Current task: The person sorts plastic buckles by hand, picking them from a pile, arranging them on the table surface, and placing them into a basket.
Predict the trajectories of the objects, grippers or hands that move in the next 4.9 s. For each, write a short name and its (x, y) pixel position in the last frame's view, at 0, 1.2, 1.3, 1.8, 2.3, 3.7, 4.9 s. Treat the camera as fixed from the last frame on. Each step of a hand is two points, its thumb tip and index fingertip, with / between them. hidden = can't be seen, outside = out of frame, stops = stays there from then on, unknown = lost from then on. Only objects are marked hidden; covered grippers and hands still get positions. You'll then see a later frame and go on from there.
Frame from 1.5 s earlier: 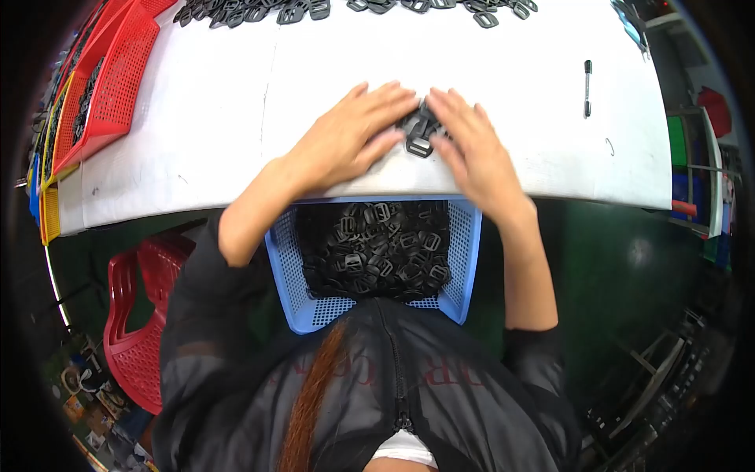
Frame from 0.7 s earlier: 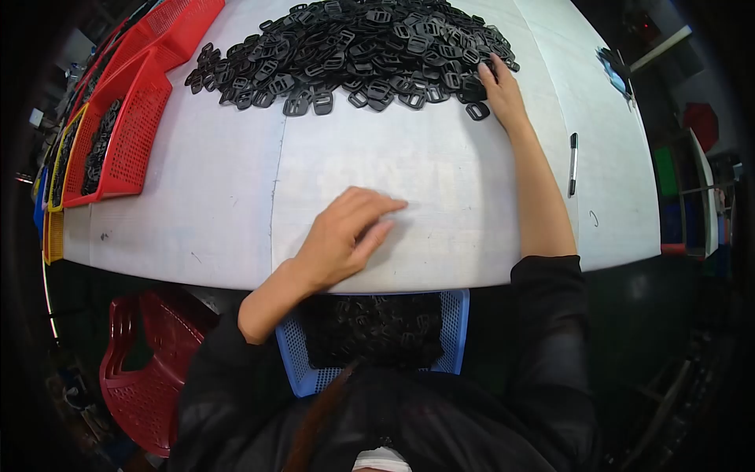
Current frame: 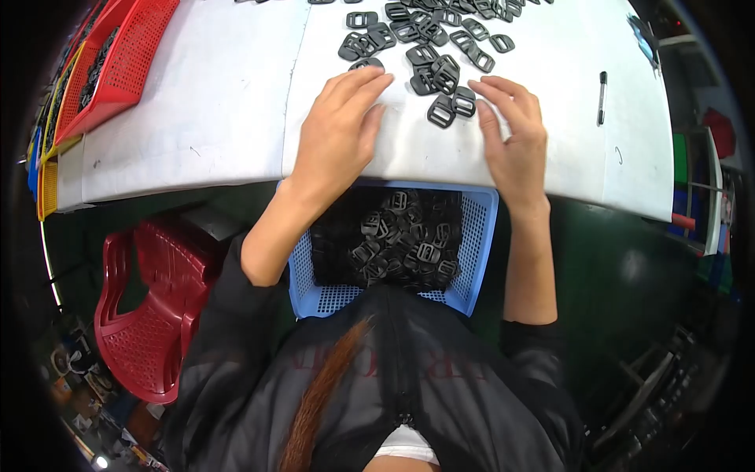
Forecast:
black plastic buckle: hidden (428, 72) (431, 72) (424, 97) (424, 97) hidden hidden
black plastic buckle: hidden (427, 51) (427, 51) (427, 51) (426, 83) hidden hidden
black plastic buckle: hidden hidden hidden hidden hidden (383, 84) (390, 132)
left hand: (377, 108)/(390, 76) (405, 75)/(423, 59) (404, 87)/(427, 74) (385, 74)/(407, 59) (400, 87)/(433, 67) (313, 84)/(321, 72) (373, 90)/(405, 109)
right hand: (480, 107)/(472, 86) (465, 65)/(469, 70) (488, 68)/(488, 73) (509, 122)/(496, 94) (485, 110)/(469, 81) (393, 89)/(393, 74) (383, 153)/(393, 149)

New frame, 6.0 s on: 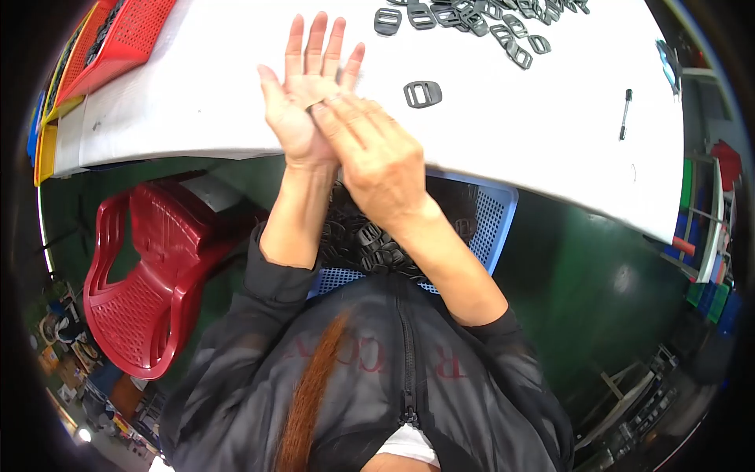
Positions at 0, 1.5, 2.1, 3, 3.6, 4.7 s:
black plastic buckle: (316, 106) hidden hidden (264, 163) hidden hidden
left hand: (252, 64)/(303, 14) (391, 7)/(406, 14) (89, 189)/(107, 120) (224, 71)/(276, 40) (419, 34)/(421, 19) outside
right hand: (339, 135)/(322, 107) (439, 10)/outside (154, 253)/(129, 234) (263, 180)/(231, 164) (482, 38)/(469, 6) (529, 44)/(519, 34)

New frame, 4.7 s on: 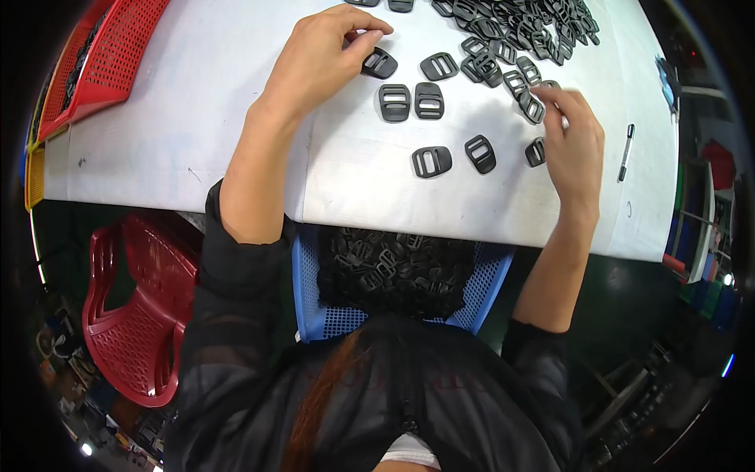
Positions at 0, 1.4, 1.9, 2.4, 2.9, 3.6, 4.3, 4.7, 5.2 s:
black plastic buckle: (432, 162) (432, 162) (432, 162) (432, 162) (432, 162) (432, 162) (432, 162) (438, 191) hidden
black plastic buckle: (480, 153) (480, 153) (480, 153) (480, 153) (480, 153) (480, 153) (480, 153) (443, 221) hidden
black plastic buckle: hidden (524, 88) (505, 149) (505, 149) (505, 149) (505, 149) (505, 149) hidden hidden
black plastic buckle: hidden hidden (458, 131) (454, 138) (454, 138) (454, 138) (454, 138) (427, 161) hidden
black plastic buckle: hidden (539, 74) (529, 85) (500, 122) (500, 122) (500, 122) (500, 122) hidden hidden
black plastic buckle: hidden (496, 57) (496, 57) (459, 103) (444, 96) (444, 96) (444, 96) (398, 137) hidden
black plastic buckle: hidden hidden hidden hidden (476, 75) (496, 81) (496, 80) (471, 120) hidden
black plastic buckle: hidden hidden hidden hidden (477, 90) (470, 75) (449, 61) (432, 119) hidden
left hand: (377, 38)/(382, 31) (482, 121)/(490, 104) (478, 103)/(460, 95) (477, 70)/(471, 56) (412, 65)/(430, 56) (475, 86)/(468, 63) (424, 12)/(420, 7) (432, 20)/(429, 21) (437, 23)/(436, 22)
right hand: (546, 103)/(536, 89) (535, 115)/(526, 91) (554, 107)/(534, 84) (533, 78)/(505, 47) (527, 92)/(501, 63) (533, 97)/(510, 79) (468, 107)/(482, 62) (405, 210)/(393, 161) (530, 152)/(527, 128)

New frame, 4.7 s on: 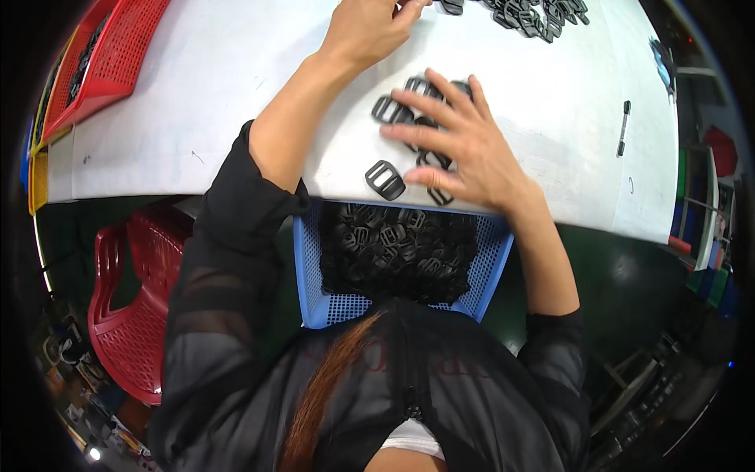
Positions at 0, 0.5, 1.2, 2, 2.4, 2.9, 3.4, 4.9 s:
black plastic buckle: (385, 179) (385, 179) (385, 179) (385, 179) (468, 168) (451, 188) (451, 188) (440, 186)
black plastic buckle: hidden hidden hidden (513, 153) (528, 159) (495, 168) stops
black plastic buckle: hidden hidden hidden hidden hidden (484, 133) (449, 157) (449, 157)
black plastic buckle: hidden hidden hidden hidden hidden hidden (514, 129) (529, 165)
black plastic buckle: hidden hidden hidden hidden hidden hidden (461, 97) (435, 115)
left hand: (418, 2)/(416, 4) (423, 4)/(423, 5) (488, 128)/(477, 126) (420, 36)/(427, 38) (459, 183)/(475, 164) (473, 142)/(482, 126) (463, 109)/(469, 78) (428, 208)/(450, 188)
right hand: (401, 180)/(388, 134) (521, 117)/(516, 94) outside (554, 124)/(556, 101) (527, 181)/(534, 165) (501, 170)/(510, 158) (507, 157)/(515, 132) (545, 151)/(555, 129)

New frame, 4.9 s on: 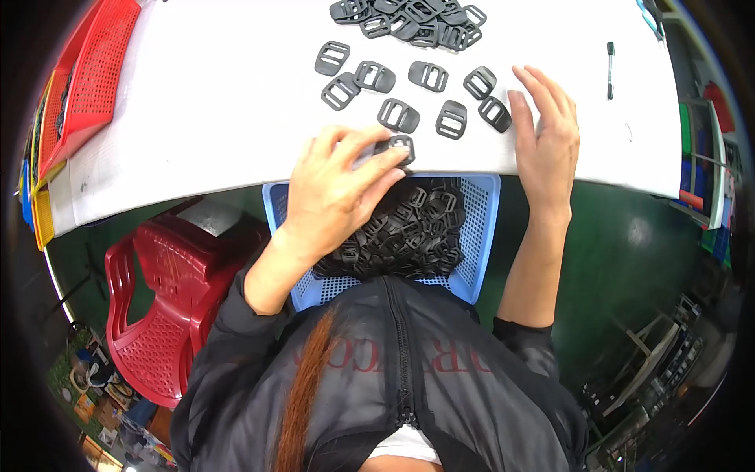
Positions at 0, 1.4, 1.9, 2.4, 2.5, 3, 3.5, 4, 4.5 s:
black plastic buckle: hidden hidden (357, 111) (357, 107) (357, 107) (357, 107) (343, 99) (311, 99) hidden
black plastic buckle: hidden hidden hidden (418, 130) (418, 136) (381, 134) stops
black plastic buckle: hidden hidden (474, 55) (475, 55) (475, 55) (475, 55) (475, 55) (475, 55) (487, 40)
black plastic buckle: hidden hidden hidden hidden hidden hidden (419, 69) (419, 66) (391, 75)
left hand: (387, 174)/(403, 149) (391, 96)/(406, 68) (334, 133)/(351, 104) (404, 156)/(414, 120) (400, 162)/(414, 129) (317, 130)/(320, 102) (329, 108)/(336, 88) (411, 71)/(403, 48) (364, 89)/(392, 58)
right hand: (510, 94)/(518, 70) (455, 103)/(446, 71) (445, 114)/(439, 81) (481, 128)/(484, 104) (480, 127)/(482, 103) (420, 118)/(418, 90) (445, 154)/(449, 127) (470, 113)/(475, 105) (489, 47)/(492, 23)

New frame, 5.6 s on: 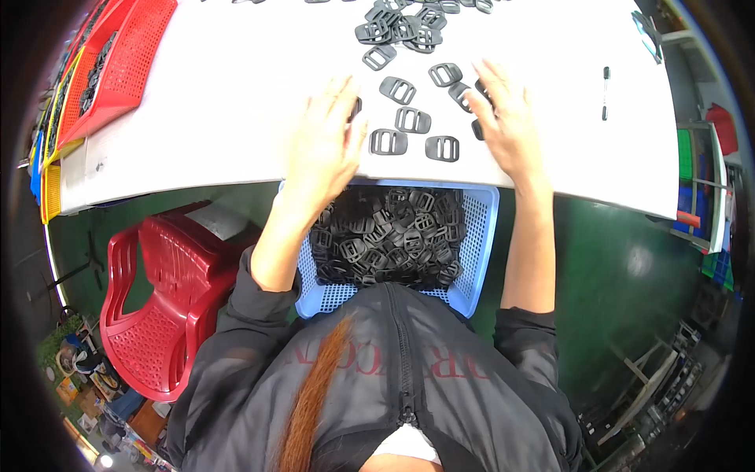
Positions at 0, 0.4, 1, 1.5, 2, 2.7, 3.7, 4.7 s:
black plastic buckle: hidden hidden hidden (352, 60) (352, 60) (352, 60) (352, 60) (388, 65)
black plastic buckle: hidden hidden hidden (323, 118) (327, 136) (322, 124) hidden hidden
black plastic buckle: hidden hidden hidden (339, 89) (336, 93) (327, 91) (312, 91) hidden
left hand: (362, 116)/(359, 79) (394, 191)/(406, 159) (372, 66)/(382, 38) (334, 128)/(328, 80) (322, 153)/(322, 121) (322, 92)/(319, 81) (355, 143)/(358, 112) (384, 103)/(405, 73)
right hand: (466, 96)/(474, 69) (422, 196)/(420, 157) (407, 69)/(400, 38) (399, 102)/(392, 76) (362, 105)/(358, 99) (369, 66)/(371, 54) (399, 64)/(393, 54) (531, 103)/(499, 69)

